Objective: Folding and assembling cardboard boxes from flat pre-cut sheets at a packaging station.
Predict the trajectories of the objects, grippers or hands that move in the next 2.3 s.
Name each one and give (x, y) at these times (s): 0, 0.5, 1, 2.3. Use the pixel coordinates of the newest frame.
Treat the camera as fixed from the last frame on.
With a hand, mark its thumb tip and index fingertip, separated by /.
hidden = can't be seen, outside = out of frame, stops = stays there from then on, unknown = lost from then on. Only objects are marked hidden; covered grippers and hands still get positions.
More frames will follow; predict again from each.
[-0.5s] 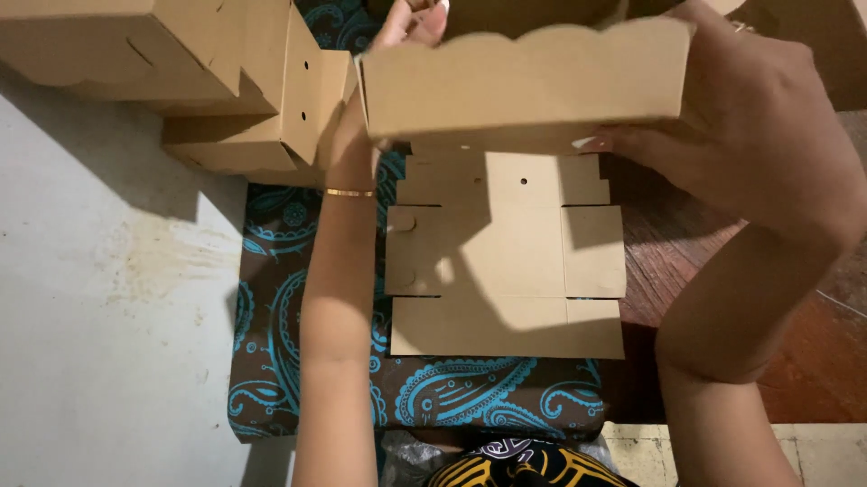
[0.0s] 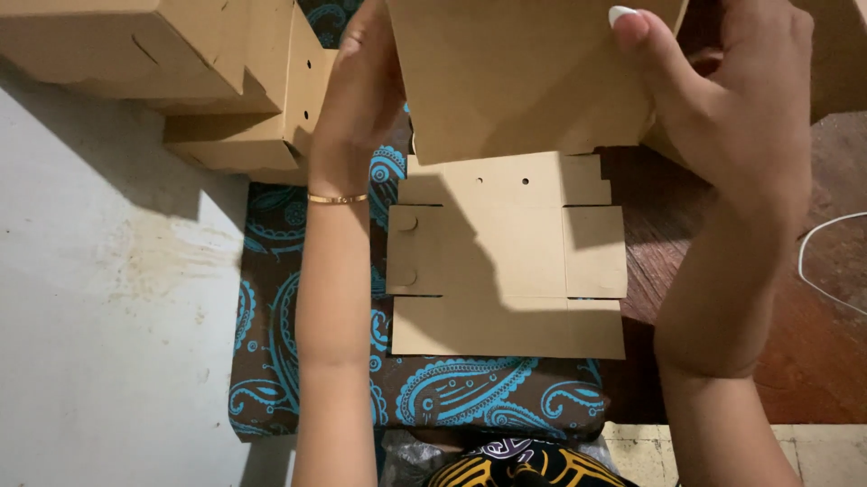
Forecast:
brown cardboard box with scalloped lid flap: (526, 70) (508, 87) (494, 92) (485, 70)
left hand: (396, 3)/outside (340, 20)/outside (327, 14)/outside (400, 75)/outside
right hand: (623, 2)/(685, 38) (637, 52)/outside (614, 47)/outside (565, 111)/(615, 29)

